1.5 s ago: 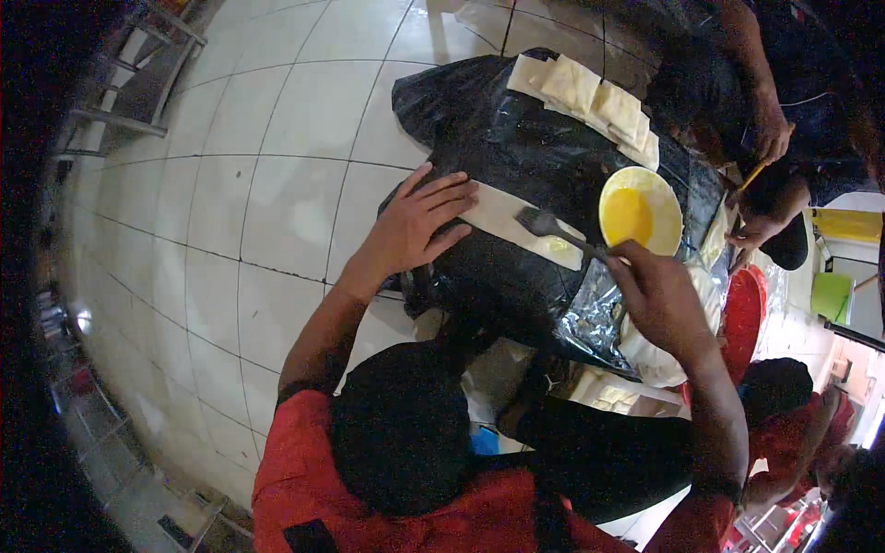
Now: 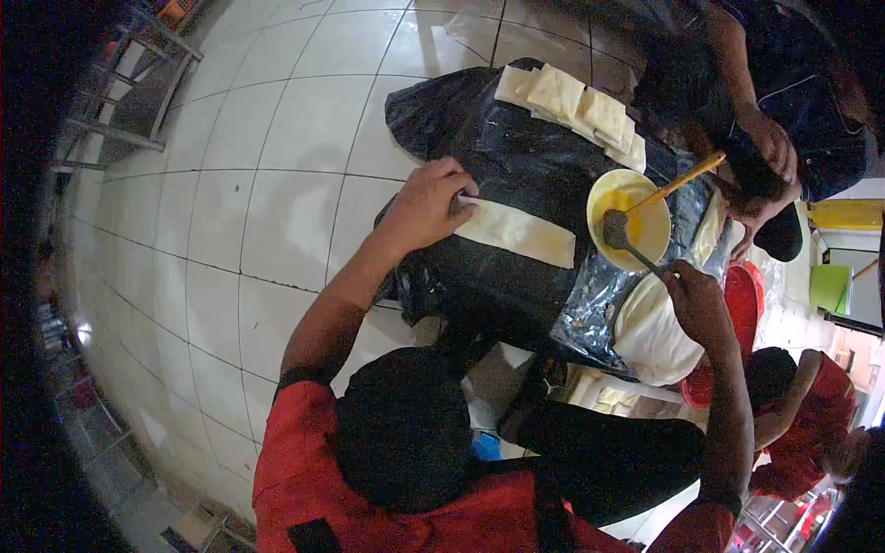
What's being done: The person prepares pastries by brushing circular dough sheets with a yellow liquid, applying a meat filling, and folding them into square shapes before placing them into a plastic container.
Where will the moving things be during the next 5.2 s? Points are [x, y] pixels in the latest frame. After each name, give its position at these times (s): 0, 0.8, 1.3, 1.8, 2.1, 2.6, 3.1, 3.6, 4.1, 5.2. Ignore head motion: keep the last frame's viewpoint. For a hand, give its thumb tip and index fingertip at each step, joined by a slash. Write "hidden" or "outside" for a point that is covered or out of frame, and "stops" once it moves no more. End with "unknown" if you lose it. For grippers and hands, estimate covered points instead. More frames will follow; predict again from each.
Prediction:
pale dough sheet: [514, 231] [519, 223] [531, 236] [525, 234] [526, 242] [513, 254] [497, 249] [496, 252] [517, 252] [511, 256]
left hand: [470, 210]/[469, 192] [476, 200]/[476, 187] [508, 218]/[509, 203] [504, 230]/[497, 193] [505, 241]/[497, 217] [491, 252]/[484, 220] [487, 252]/[484, 218] [492, 252]/[487, 218] [491, 255]/[507, 227] [490, 256]/[504, 241]
right hand: [669, 275]/[671, 273] [490, 266]/[487, 235] [575, 269]/[564, 235] [558, 236]/[560, 226] [560, 240]/[566, 232] [546, 252]/[557, 247] [520, 233]/[531, 230] [517, 231]/[525, 222] [541, 228]/[556, 223] [528, 239]/[525, 229]

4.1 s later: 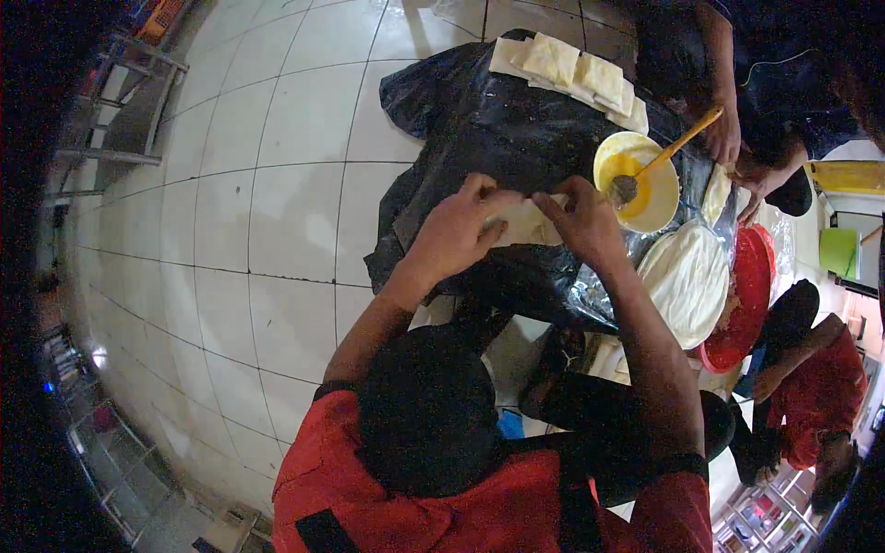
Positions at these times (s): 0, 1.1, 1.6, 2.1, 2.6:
pale dough sheet: [527, 223] [521, 226] [517, 223] [549, 209] [774, 319]
left hand: [501, 227]/[515, 198] [500, 228]/[513, 212] [498, 230]/[509, 214] [534, 217]/[547, 193] [778, 339]/[819, 265]
right hand: [550, 197]/[564, 191] [537, 208]/[534, 198] [525, 224]/[539, 208] [570, 201]/[553, 191] [801, 320]/[793, 273]

